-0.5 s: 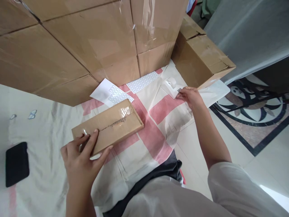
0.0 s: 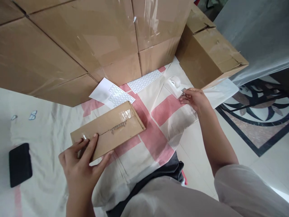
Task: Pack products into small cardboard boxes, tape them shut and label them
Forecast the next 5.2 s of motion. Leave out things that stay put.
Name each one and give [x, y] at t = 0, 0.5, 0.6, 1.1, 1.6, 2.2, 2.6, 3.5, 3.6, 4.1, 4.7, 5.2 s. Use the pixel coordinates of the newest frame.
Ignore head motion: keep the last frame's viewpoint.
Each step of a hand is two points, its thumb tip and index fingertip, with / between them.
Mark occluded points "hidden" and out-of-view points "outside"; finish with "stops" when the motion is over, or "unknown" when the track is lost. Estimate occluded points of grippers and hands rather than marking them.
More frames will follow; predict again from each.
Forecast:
small cardboard box: [108, 130] [109, 130] [108, 130] [108, 130] [109, 128] [111, 133] [111, 133] [108, 138] [113, 131] [114, 130] [115, 128] [106, 133]
strip of clear tape: hidden hidden hidden [183, 95] [182, 96] [121, 190] outside [65, 182] [72, 160] [87, 140] [88, 138] hidden
left hand: [109, 149]/[95, 134] [108, 148]/[95, 135] [109, 147]/[95, 134] [109, 147]/[95, 135] [110, 146]/[97, 135] [101, 184]/[92, 168] unknown
right hand: [181, 90]/[190, 94] [183, 88]/[188, 96] [182, 88]/[188, 96] [184, 89]/[188, 96] [180, 94]/[190, 99] [121, 207]/[148, 196] [122, 166]/[144, 166] [96, 145]/[97, 127] [96, 145]/[91, 124] [98, 142]/[93, 124] [98, 141]/[94, 124] [132, 80]/[129, 79]

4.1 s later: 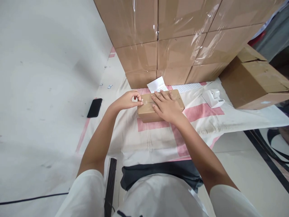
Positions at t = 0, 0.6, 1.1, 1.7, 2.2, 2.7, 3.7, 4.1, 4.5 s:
small cardboard box: [160, 105] [160, 105] [152, 107] [139, 109] [139, 109] [139, 109] [139, 109] [139, 109] [142, 109]
white label sheet, partly used: [158, 85] [158, 85] [158, 85] [176, 93] [199, 123] [190, 128] [189, 98] [189, 101] [189, 101]
small white label sticker: hidden hidden hidden hidden hidden hidden [175, 114] [172, 111] [168, 105]
left hand: [144, 103]/[140, 102] [146, 106]/[145, 95] [137, 111]/[135, 97] [143, 104]/[144, 95] [205, 124]/[208, 122] [194, 124]/[194, 129] [171, 112]/[172, 116] [159, 104]/[159, 107] [154, 107]/[150, 98]
right hand: [153, 105]/[152, 96] [154, 104]/[152, 96] [183, 81]/[180, 80] [185, 86]/[187, 91] [214, 126]/[211, 132] [206, 132]/[203, 136] [182, 104]/[182, 91] [172, 110]/[170, 105] [171, 106]/[168, 109]

